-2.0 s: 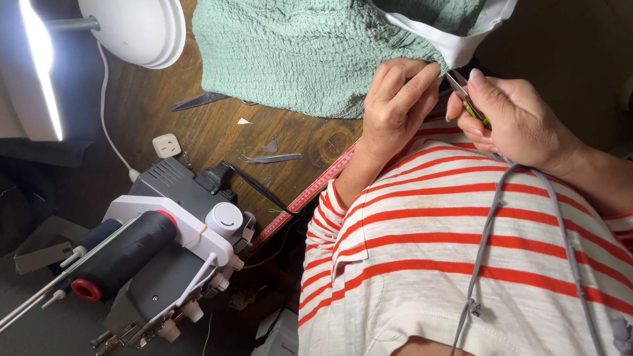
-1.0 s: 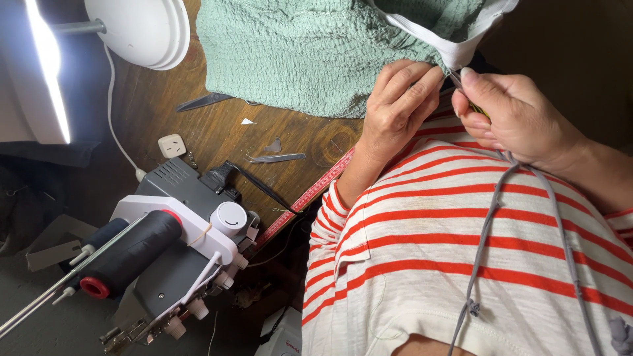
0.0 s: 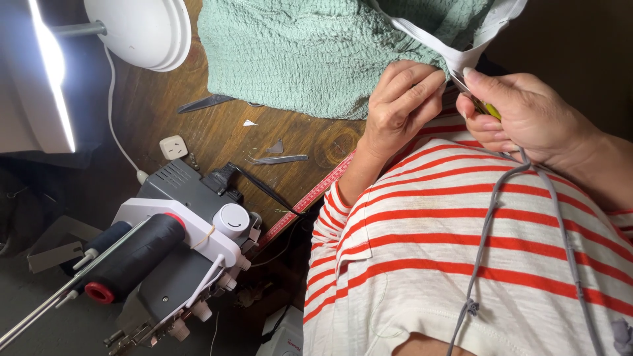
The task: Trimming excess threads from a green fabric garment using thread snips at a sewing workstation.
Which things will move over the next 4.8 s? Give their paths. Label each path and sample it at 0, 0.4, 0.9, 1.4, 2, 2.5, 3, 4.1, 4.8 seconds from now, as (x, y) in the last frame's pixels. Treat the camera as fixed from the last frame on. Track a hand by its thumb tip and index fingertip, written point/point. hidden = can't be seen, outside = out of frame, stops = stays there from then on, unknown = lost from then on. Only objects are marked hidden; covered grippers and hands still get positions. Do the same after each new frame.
green crinkled garment with white elastic: (333, 53) (334, 54) (332, 53) (332, 53) (334, 52) (327, 52) (330, 56) (333, 33) (320, 25)
yellow-green thread snips: (477, 100) (477, 100) (476, 97) (477, 96) (481, 94) (514, 87) (508, 7) outside outside
left hand: (442, 88)/(445, 77) (438, 83)/(441, 74) (443, 85)/(444, 74) (442, 87)/(443, 76) (442, 80)/(445, 73) (419, 79)/(420, 64) (404, 71)/(411, 70) (449, 4)/outside outside
right hand: (466, 71)/(469, 115) (467, 72)/(469, 117) (459, 67)/(471, 110) (461, 63)/(467, 109) (472, 60)/(470, 109) (490, 95)/(504, 113) (473, 23)/(477, 15) outside outside

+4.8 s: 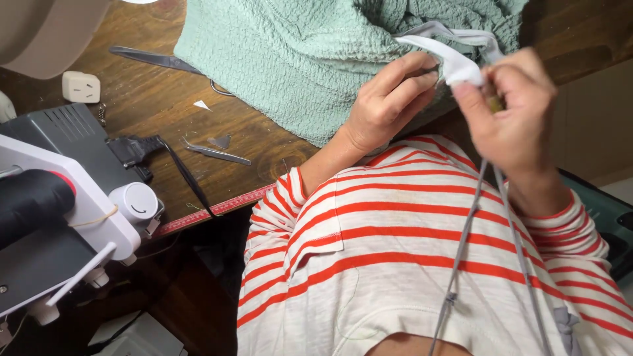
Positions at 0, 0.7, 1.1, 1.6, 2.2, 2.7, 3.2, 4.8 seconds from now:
green crinkled garment with white elastic: (331, 55) (338, 51) (337, 51) (339, 49) (345, 51) (347, 50) (341, 53) (312, 90)
yellow-green thread snips: (492, 97) (467, 105) (465, 105) (465, 106) (468, 106) (468, 107) (454, 80) hidden
left hand: (429, 90)/(431, 80) (435, 83)/(436, 75) (437, 87)/(440, 78) (438, 89)/(446, 75) (440, 91)/(445, 81) (440, 90)/(446, 78) (434, 110)/(409, 97) (399, 107)/(351, 64)
right hand: (457, 86)/(479, 89) (471, 79)/(440, 118) (469, 76)/(444, 118) (465, 75)/(454, 115) (466, 78)/(454, 118) (464, 78)/(459, 119) (429, 81)/(437, 94) unknown

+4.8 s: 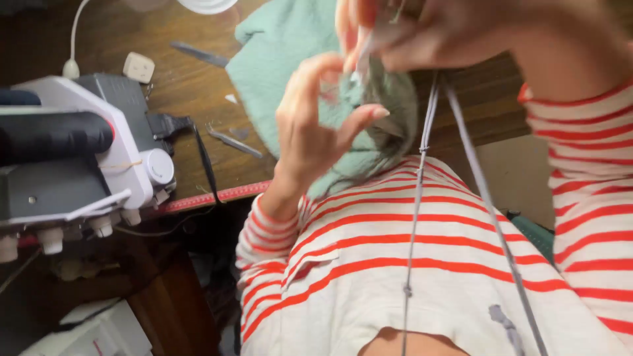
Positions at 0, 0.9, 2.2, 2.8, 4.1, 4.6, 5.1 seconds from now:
green crinkled garment with white elastic: (321, 94) (327, 92) (336, 77) (333, 66) (342, 71) stops
yellow-green thread snips: hidden (453, 99) (452, 71) (425, 135) (428, 104) (436, 107) (434, 110)
left hand: (387, 119)/(353, 78) (389, 91)/(400, 106) (385, 78)/(395, 88) (392, 73)/(405, 93) (400, 78)/(411, 78) (394, 72)/(403, 87) (397, 77)/(403, 89)

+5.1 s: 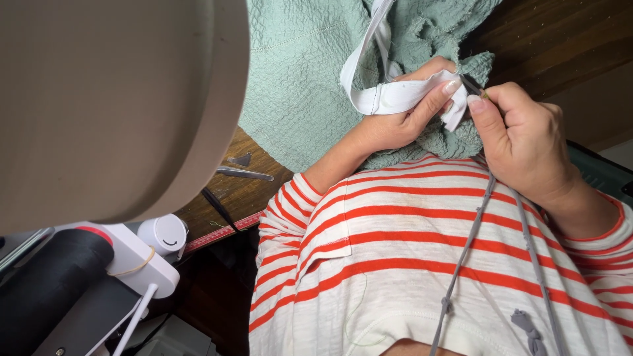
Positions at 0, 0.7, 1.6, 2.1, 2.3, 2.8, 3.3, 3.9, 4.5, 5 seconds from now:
yellow-green thread snips: (480, 93) (482, 108) (476, 110) (472, 111) (471, 112) (467, 113) (475, 115) (485, 117) (471, 107) (471, 108)
left hand: (451, 85)/(455, 92) (449, 81)/(455, 87) (444, 87)/(451, 75) (441, 89)/(451, 80) stops
right hand: (477, 103)/(485, 110) (482, 89)/(476, 129) (466, 94)/(472, 131) (470, 91)/(467, 132) (464, 96)/(467, 130) (466, 89)/(465, 131) (459, 94)/(466, 123) (487, 92)/(477, 140) (475, 89)/(467, 129) (477, 86)/(468, 129)

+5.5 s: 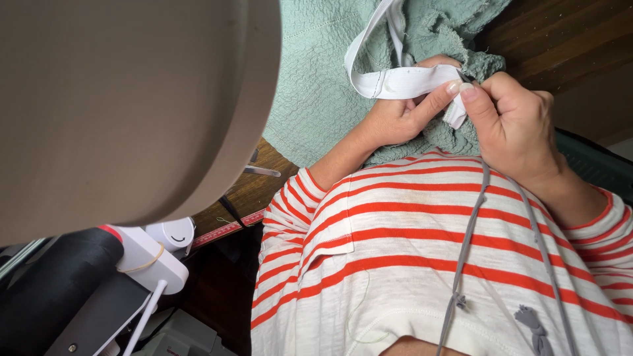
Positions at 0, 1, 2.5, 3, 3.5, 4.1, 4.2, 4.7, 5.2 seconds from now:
green crinkled garment with white elastic: (371, 75) (375, 60) (383, 96) (411, 84) (488, 87) (437, 93) (446, 76) (451, 78) (468, 36)
yellow-green thread snips: (504, 94) (549, 71) hidden outside (604, 74) (546, 99) outside (501, 97) (565, 110)
left hand: (454, 85)/(463, 75) (466, 96)/(465, 113) (480, 83)/(439, 77) (522, 80)/(518, 37) (460, 191)/(435, 162) (430, 100)/(417, 105) (428, 81)/(417, 85) (418, 126)/(415, 123) (473, 83)/(479, 95)
right hand: (469, 89)/(487, 111) (502, 97)/(514, 71) unknown

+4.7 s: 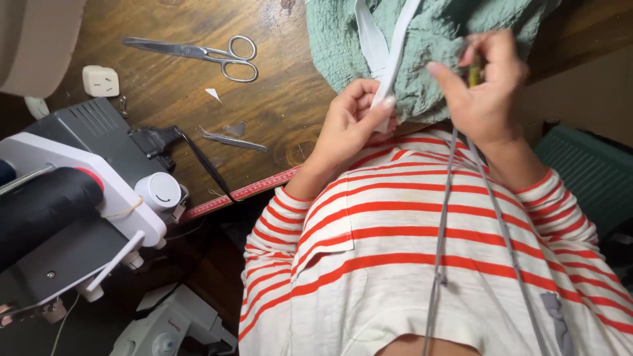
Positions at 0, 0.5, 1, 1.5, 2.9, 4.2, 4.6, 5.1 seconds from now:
green crinkled garment with white elastic: (420, 49) (431, 1) (421, 12) (420, 7) (414, 12) stops
yellow-green thread snips: (474, 69) (525, 74) (512, 75) hidden (491, 75) hidden hidden (508, 63)
left hand: (387, 99)/(387, 98) (435, 50)/(446, 65) (455, 56)/(452, 63) (465, 63)/(451, 68) (477, 61)/(509, 51) (479, 65)/(504, 65) (481, 54)/(500, 59) (467, 22)/(452, 52)
right hand: (433, 56)/(474, 53) (484, 39)/(519, 30) (505, 54)/(512, 55) (514, 94)/(506, 96) (483, 84)/(486, 86) (491, 74)/(497, 92) (493, 83)/(498, 96) (506, 50)/(506, 45)

